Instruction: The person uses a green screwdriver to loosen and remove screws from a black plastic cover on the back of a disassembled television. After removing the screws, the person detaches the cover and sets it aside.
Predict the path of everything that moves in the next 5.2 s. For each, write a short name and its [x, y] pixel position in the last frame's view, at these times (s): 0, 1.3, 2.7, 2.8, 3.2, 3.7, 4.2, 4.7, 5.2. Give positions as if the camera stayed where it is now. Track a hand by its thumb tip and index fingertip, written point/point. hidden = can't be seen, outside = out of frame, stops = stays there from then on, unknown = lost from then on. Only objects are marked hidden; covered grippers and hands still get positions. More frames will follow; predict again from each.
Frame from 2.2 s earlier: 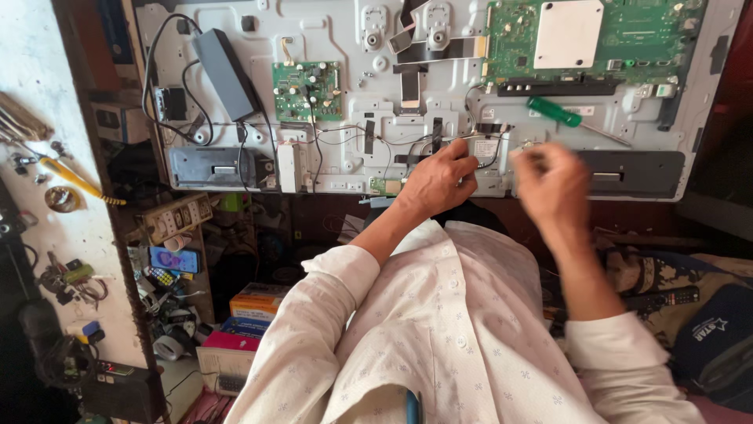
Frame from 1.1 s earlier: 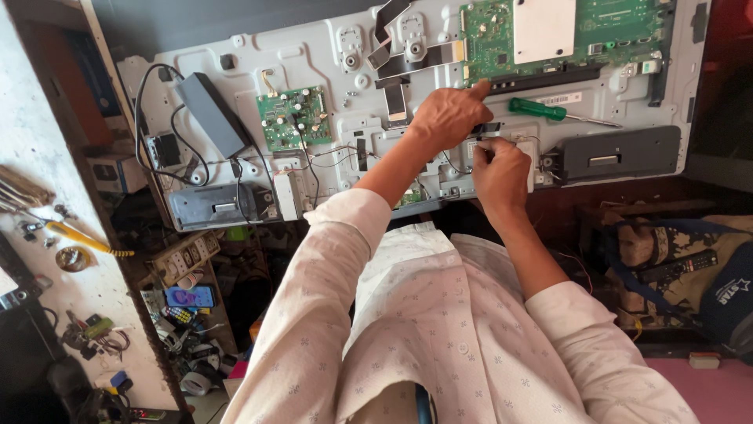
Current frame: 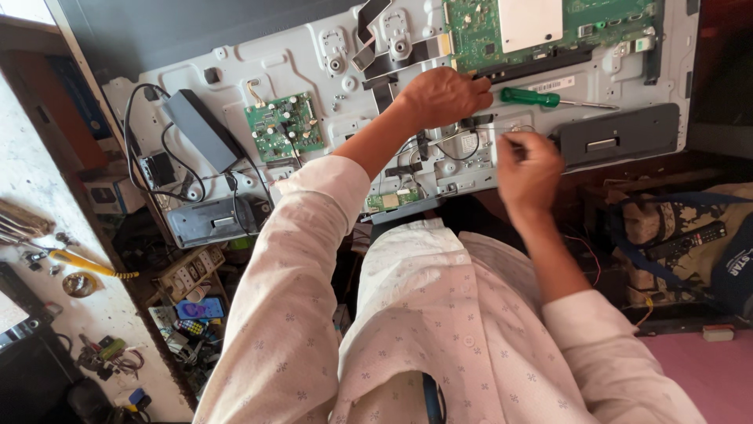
black wire with plug: [475, 139] [466, 118] [468, 131] [468, 131] [467, 129] [470, 120] stops
left hand: [463, 99]/[472, 95] [446, 97]/[463, 66] [436, 106]/[461, 78] [437, 104]/[462, 77] [437, 107]/[462, 80] [436, 94]/[426, 74] [439, 73]/[440, 69] [440, 81]/[450, 64] [442, 68]/[443, 60]
right hand: [501, 137]/[507, 135] [466, 101]/[473, 99] [462, 99]/[470, 100] [464, 99]/[470, 100] [464, 95]/[469, 95] [487, 101]/[493, 100] [508, 117]/[511, 110] [504, 115]/[507, 108] [487, 103]/[491, 94]

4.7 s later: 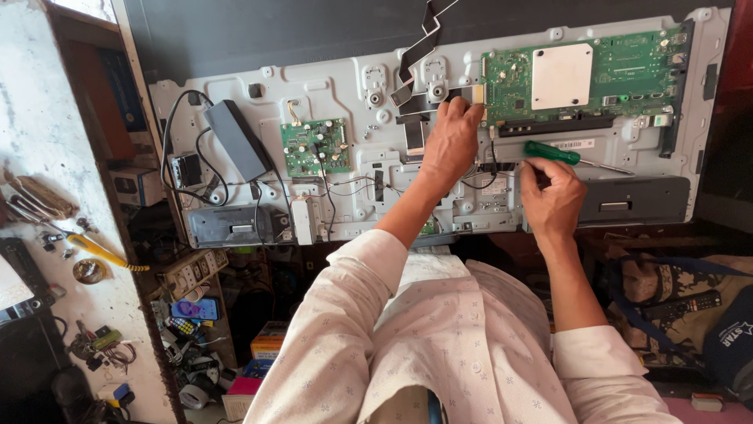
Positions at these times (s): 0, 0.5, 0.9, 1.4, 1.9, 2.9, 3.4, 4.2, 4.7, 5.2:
green-handled screwdriver: [571, 158] [571, 158] [571, 158] [571, 158] [570, 161] [572, 232] [544, 236] [496, 220] [483, 216] [476, 210]
left hand: [469, 125]/[480, 112] [474, 114]/[476, 108] [468, 115]/[472, 110] [465, 119]/[467, 103] [456, 202]/[466, 196] [468, 211]/[473, 206] [464, 214]/[471, 209] [446, 212]/[442, 192] [445, 189]/[445, 188] [441, 196]/[450, 184]
right hand: [526, 164]/[529, 158] [512, 151]/[517, 144] [496, 135]/[483, 112] [511, 126]/[507, 110] [559, 168]/[567, 152] [564, 229]/[605, 216] [536, 231]/[576, 223] [488, 217]/[520, 211] [474, 211]/[504, 207] [464, 205]/[498, 191]

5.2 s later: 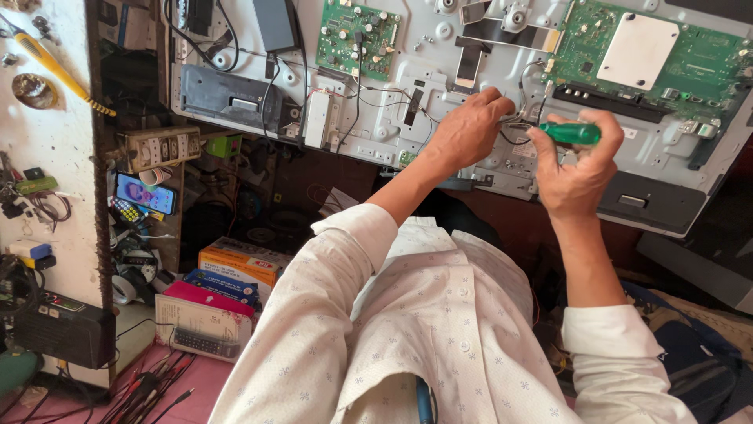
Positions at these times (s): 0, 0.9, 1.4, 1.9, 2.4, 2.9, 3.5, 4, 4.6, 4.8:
green-handled screwdriver: [554, 131] [557, 122] [554, 115] [552, 118] [555, 122] [557, 113] [551, 119] [545, 117] [554, 130] [592, 151]
left hand: [492, 125]/[507, 114] [525, 137]/[535, 113] [525, 127]/[535, 126] [526, 127]/[536, 130] [467, 118]/[481, 106] [520, 164]/[531, 161] [526, 160]/[529, 153] [466, 147]/[470, 143] [468, 137]/[473, 133] [473, 132]/[479, 126]
right hand: [532, 129]/[583, 118] [531, 118]/[549, 109] [539, 124]/[591, 90] [558, 124]/[604, 93] [561, 119]/[593, 132] [565, 110]/[592, 118] [560, 109]/[585, 122] [551, 115]/[573, 127] [543, 122]/[584, 113] [587, 133]/[642, 135]

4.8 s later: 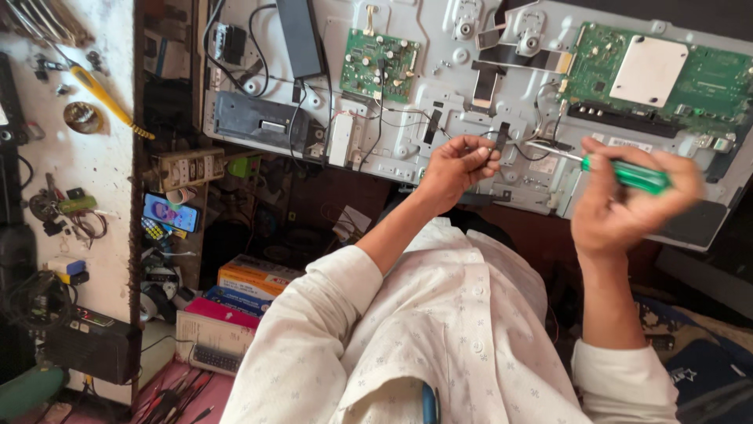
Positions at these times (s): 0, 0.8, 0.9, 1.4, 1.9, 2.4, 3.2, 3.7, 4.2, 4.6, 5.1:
green-handled screwdriver: [600, 166] [543, 166] [549, 157] [555, 117] [542, 112] [540, 103] [536, 95] [524, 93] [511, 88] [523, 97] [540, 97]
small screw: [494, 150] [491, 145] [489, 145] [500, 105] [496, 107] [496, 107] hidden hidden hidden hidden hidden
left hand: [483, 149]/[489, 144] [485, 144]/[490, 141] [483, 143]/[489, 139] [479, 143]/[479, 132] [461, 146]/[462, 139] [479, 124]/[486, 108] [525, 115]/[520, 97] [498, 108]/[517, 86] [494, 103]/[509, 80] [506, 106]/[513, 98] [503, 104]/[511, 84]
right hand: [595, 149]/[648, 151] [531, 173]/[580, 164] [542, 162]/[590, 154] [549, 120]/[585, 114] [532, 115]/[566, 102] [541, 94]/[567, 63] [538, 103]/[563, 66] [509, 102]/[519, 84] [495, 103]/[516, 84] [500, 104]/[538, 69] [543, 94]/[566, 90]

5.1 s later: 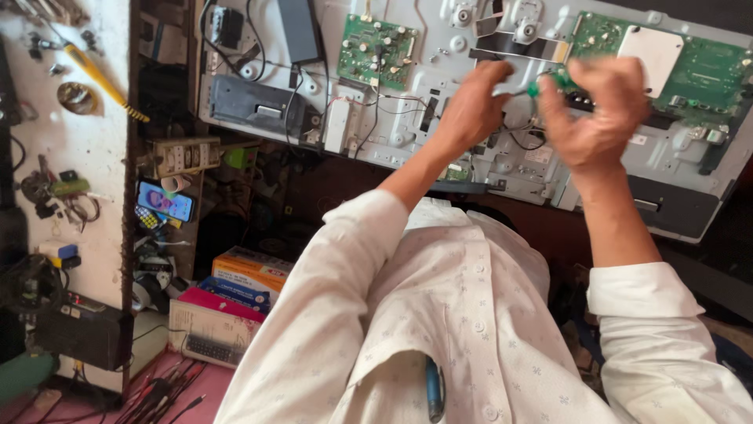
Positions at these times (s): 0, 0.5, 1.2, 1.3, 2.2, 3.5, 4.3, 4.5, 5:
green-handled screwdriver: [541, 87] [542, 88] [561, 71] [560, 88] [483, 84] [459, 72] [496, 65] [483, 70] [464, 75]
small screw: hidden hidden hidden [466, 106] [428, 81] [413, 76] [445, 78] [444, 79] hidden
left hand: [502, 96]/[511, 77] [517, 164]/[525, 168] [471, 119]/[476, 114] [455, 108]/[462, 103] [425, 112]/[423, 97] [428, 92]/[427, 68] [446, 85]/[447, 75] [445, 87]/[445, 73] [416, 106]/[446, 70]
right hand: [545, 84]/[567, 80] [544, 76]/[572, 84] [555, 64]/[614, 36] [564, 87]/[627, 64] [481, 89]/[515, 68] [452, 74]/[478, 43] [490, 67]/[543, 34] [476, 74]/[521, 47] [457, 78]/[481, 51]

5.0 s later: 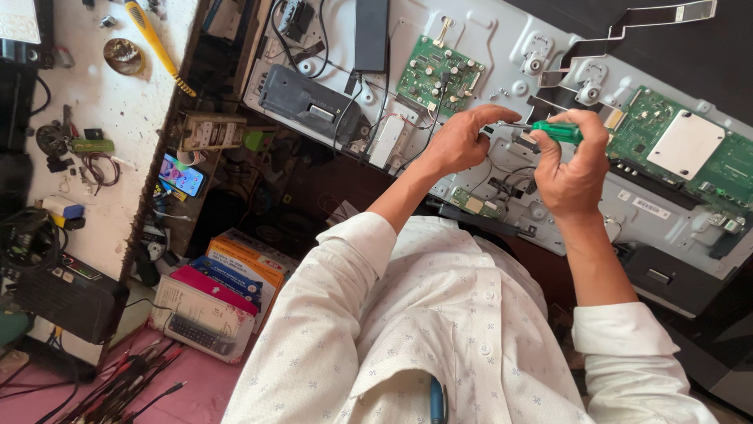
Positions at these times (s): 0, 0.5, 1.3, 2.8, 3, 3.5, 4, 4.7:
green-handled screwdriver: [545, 130] [537, 128] [538, 116] [594, 129] [592, 130] [591, 125] [556, 128] [538, 125]
left hand: [477, 141]/[517, 116] [477, 142]/[514, 117] [517, 125]/[519, 115] [514, 125]/[516, 117] [515, 125]/[516, 117] [513, 130]/[515, 120] [481, 137]/[500, 98] [477, 143]/[511, 111]
right hand: [534, 130]/[571, 114] [518, 128]/[556, 108] [514, 122]/[571, 74] [569, 125]/[600, 119] [567, 125]/[599, 121] [566, 122]/[595, 117] [533, 124]/[559, 119] [514, 123]/[540, 116]

